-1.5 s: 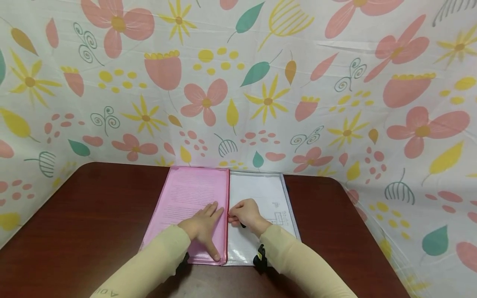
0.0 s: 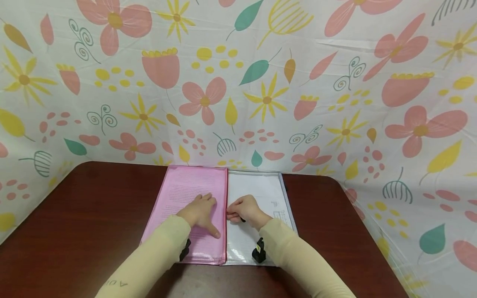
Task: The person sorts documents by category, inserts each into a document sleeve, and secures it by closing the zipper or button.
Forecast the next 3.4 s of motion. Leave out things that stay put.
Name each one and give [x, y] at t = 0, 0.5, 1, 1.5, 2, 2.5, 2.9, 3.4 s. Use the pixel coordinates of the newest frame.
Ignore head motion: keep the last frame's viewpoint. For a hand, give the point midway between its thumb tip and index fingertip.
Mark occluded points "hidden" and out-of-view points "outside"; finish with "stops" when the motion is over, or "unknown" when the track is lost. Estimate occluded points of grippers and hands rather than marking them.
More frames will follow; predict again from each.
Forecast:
right hand: [235, 210] [233, 207] [233, 200] [233, 194] [233, 189] [233, 182] [234, 176] [234, 168]

